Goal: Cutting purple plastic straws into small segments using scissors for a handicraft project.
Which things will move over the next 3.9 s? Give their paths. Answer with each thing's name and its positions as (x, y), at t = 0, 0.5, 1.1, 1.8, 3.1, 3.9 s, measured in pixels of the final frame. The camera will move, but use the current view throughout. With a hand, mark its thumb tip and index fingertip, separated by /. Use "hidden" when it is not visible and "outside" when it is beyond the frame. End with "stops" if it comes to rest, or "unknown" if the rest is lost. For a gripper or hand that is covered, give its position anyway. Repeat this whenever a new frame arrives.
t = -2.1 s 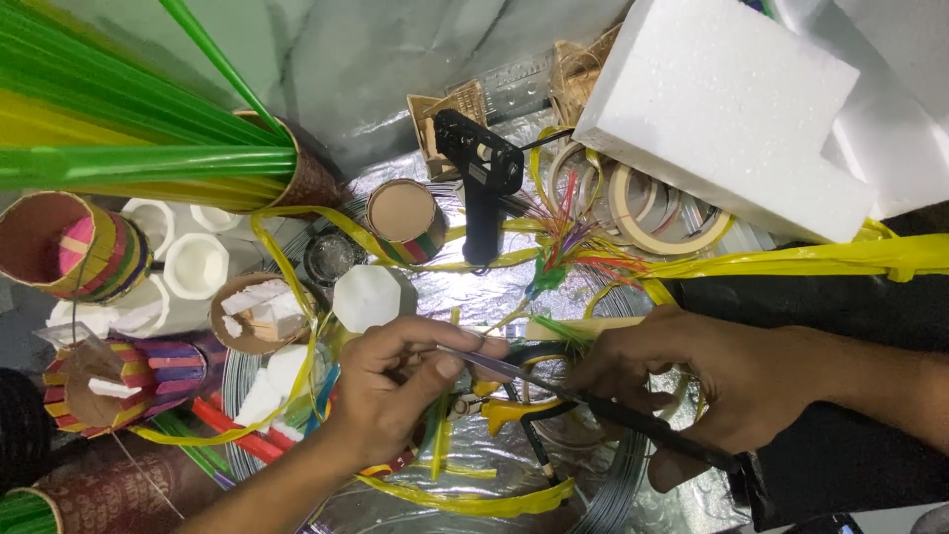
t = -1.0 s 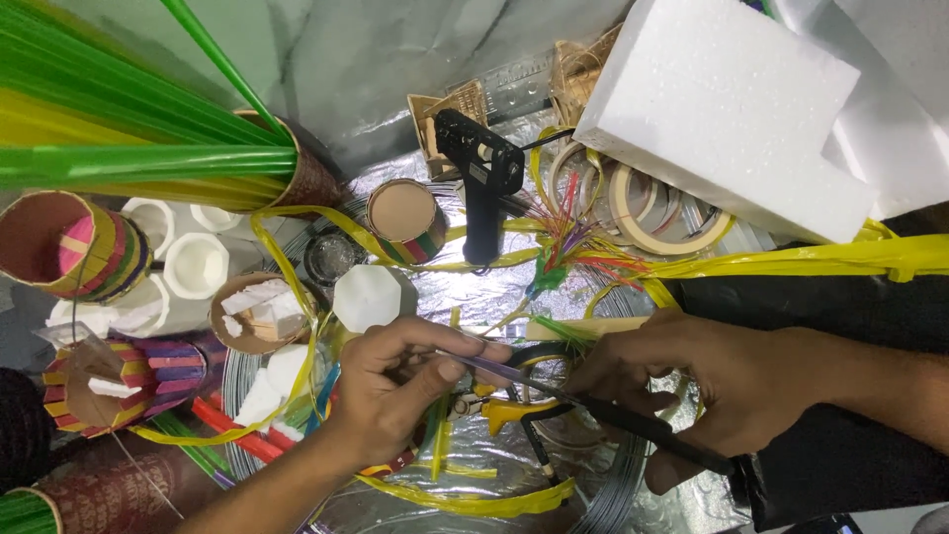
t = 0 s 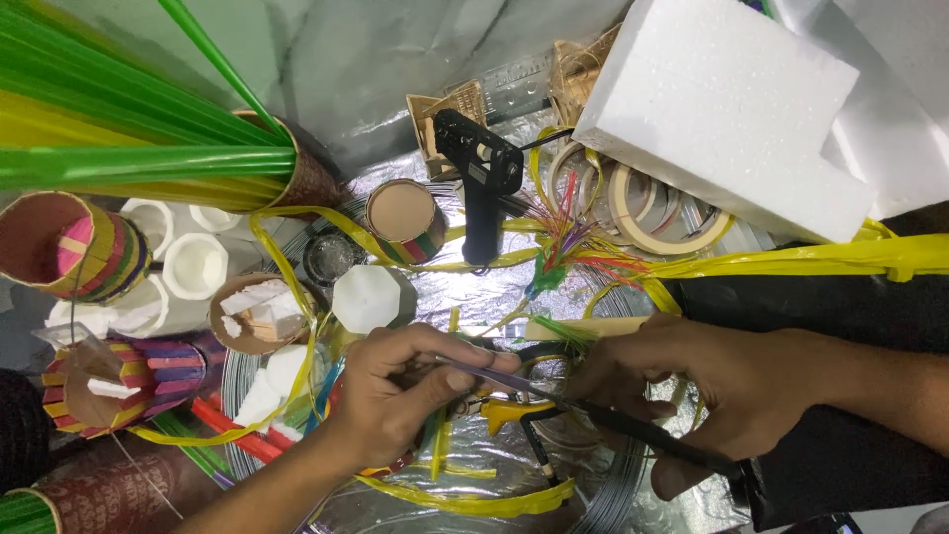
short purple straw piece: (492, 375) (492, 374) (491, 374) (493, 376) (473, 352) (463, 345)
left hand: (471, 372)/(483, 358) (469, 373)/(483, 356) (469, 374)/(483, 354) (478, 376)/(493, 359) (447, 354)/(461, 334) (438, 343)/(457, 323)
right hand: (666, 491)/(566, 414) (663, 489)/(568, 411) (658, 495)/(565, 404) (655, 496)/(565, 403) (658, 493)/(561, 397) (654, 485)/(565, 388)

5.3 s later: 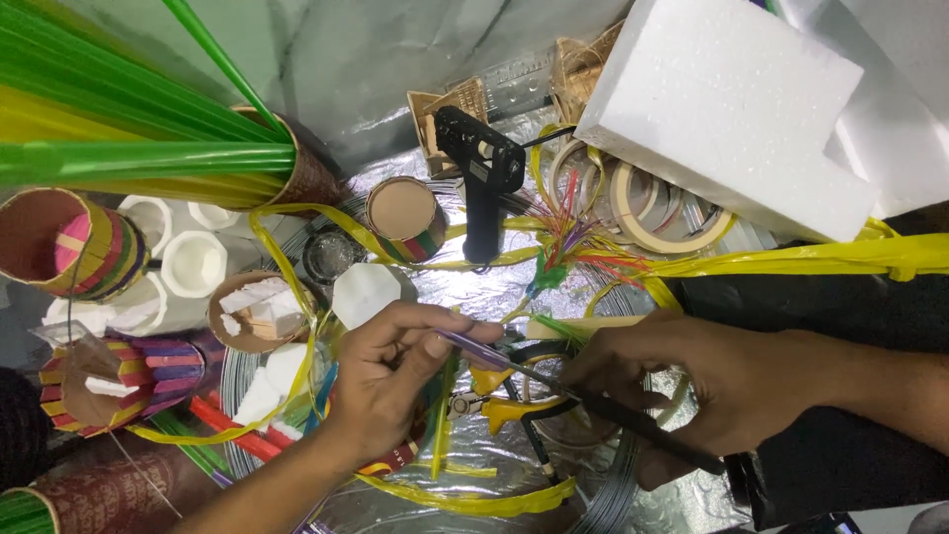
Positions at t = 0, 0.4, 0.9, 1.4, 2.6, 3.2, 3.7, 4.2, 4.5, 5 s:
short purple straw piece: (472, 347) (469, 344) (469, 345) (470, 348) (478, 364) stops
left hand: (441, 341)/(464, 327) (447, 346)/(464, 320) (435, 341)/(463, 322) (434, 345)/(461, 325) (445, 361)/(471, 344) (449, 366)/(470, 354) (456, 366)/(464, 360) stops

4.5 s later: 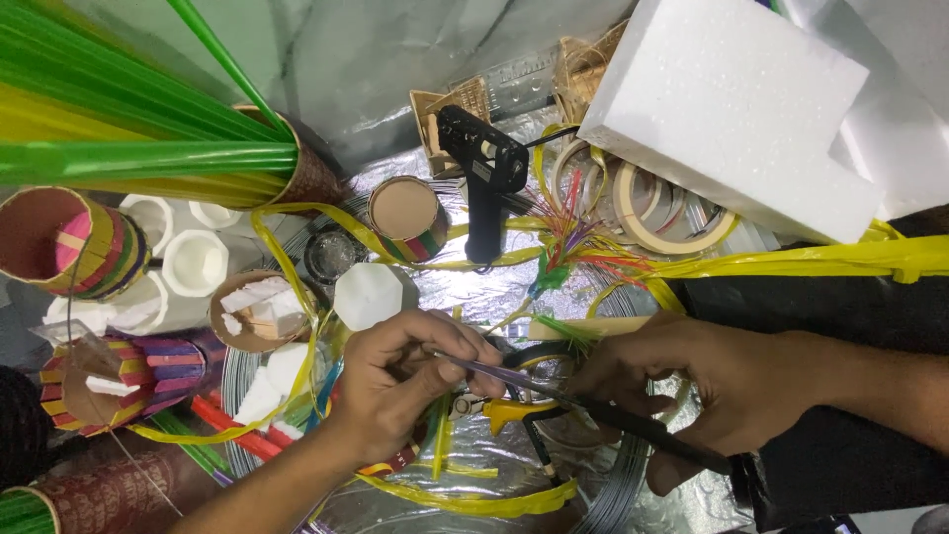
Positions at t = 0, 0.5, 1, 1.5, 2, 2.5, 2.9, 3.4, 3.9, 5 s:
short purple straw piece: (488, 371) (487, 368) (487, 366) (484, 362) (475, 353) (469, 349) stops
left hand: (460, 365)/(467, 355) (460, 365)/(467, 354) (459, 364)/(466, 353) (457, 367)/(467, 348) (446, 355)/(458, 334) (440, 344)/(451, 326) (433, 335)/(443, 315) (443, 336)/(456, 313) stops
right hand: (661, 494)/(570, 407) (652, 490)/(570, 407) (656, 490)/(570, 404) (647, 486)/(566, 399) (644, 488)/(563, 392) (650, 486)/(564, 391) (653, 480)/(572, 391) (650, 485)/(568, 395) (649, 486)/(567, 396) (640, 480)/(571, 393)

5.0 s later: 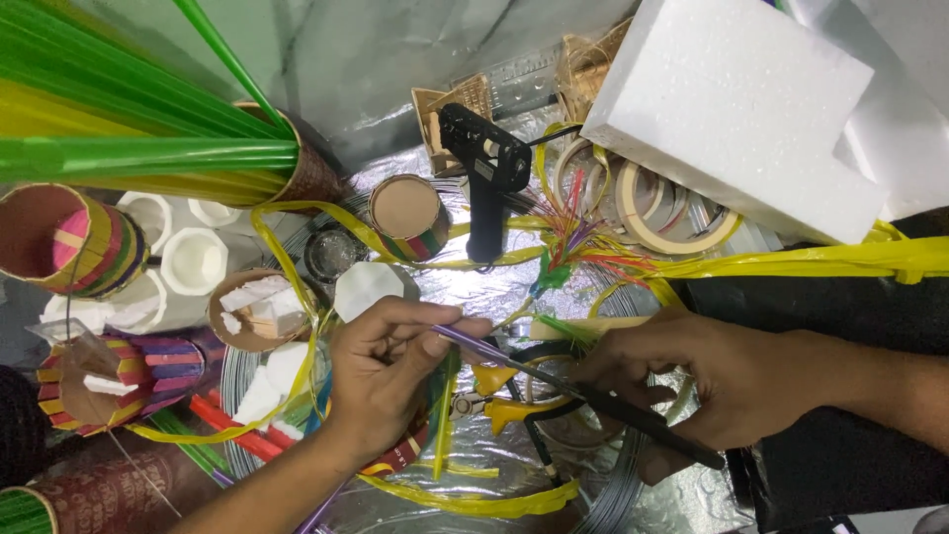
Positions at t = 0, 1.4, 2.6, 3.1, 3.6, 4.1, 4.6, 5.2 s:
short purple straw piece: (469, 343) (478, 351) (482, 369) (481, 356) (486, 361) (480, 353) stops
left hand: (446, 338)/(455, 315) (455, 350)/(459, 328) (467, 372)/(464, 343) (456, 354)/(465, 338) (465, 360)/(475, 342) (453, 351)/(458, 328) stops

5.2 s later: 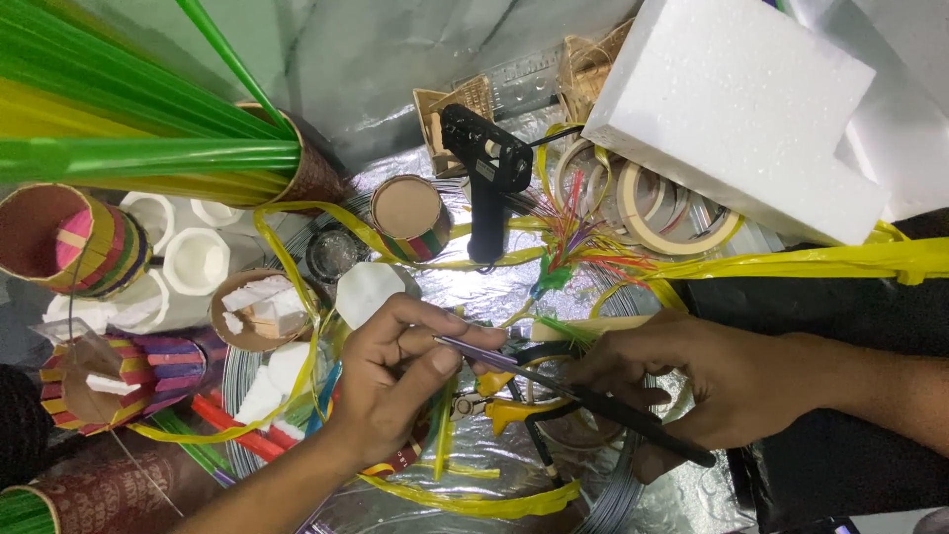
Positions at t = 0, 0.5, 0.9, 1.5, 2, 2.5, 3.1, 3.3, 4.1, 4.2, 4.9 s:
short purple straw piece: (479, 355) (478, 352) (479, 352) (489, 360) (488, 361) (488, 360) (458, 332) (461, 332) (471, 337) stops
left hand: (450, 351)/(456, 334) (447, 349)/(458, 333) (448, 350)/(460, 339) (459, 357)/(472, 347) (460, 357)/(474, 347) (462, 360)/(470, 344) (430, 331)/(444, 309) (434, 333)/(448, 309) (442, 336)/(448, 314) (442, 336)/(449, 314) (434, 331)/(449, 311)

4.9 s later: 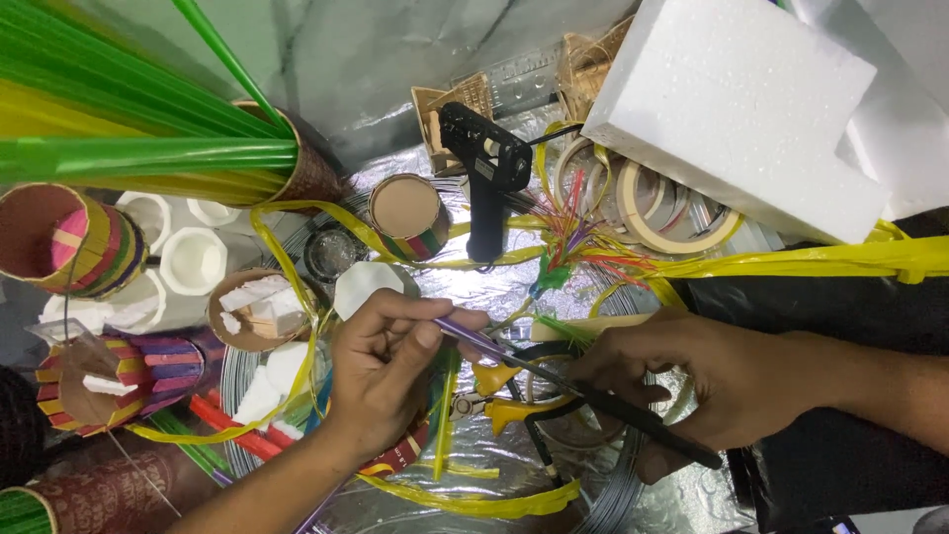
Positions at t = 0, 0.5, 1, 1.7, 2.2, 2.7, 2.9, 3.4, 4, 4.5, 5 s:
short purple straw piece: (469, 337) (468, 337) (473, 341) (475, 342) (478, 346) (481, 348) (481, 350) (486, 352) (488, 353) (493, 360) (492, 360)
left hand: (433, 331)/(448, 311) (433, 332)/(447, 312) (437, 336)/(450, 316) (440, 339)/(451, 319) (442, 344)/(456, 320) (446, 345)/(454, 329) (448, 347)/(453, 329) (453, 350)/(460, 332) (454, 350)/(462, 333) (460, 356)/(469, 338) (460, 356)/(466, 340)

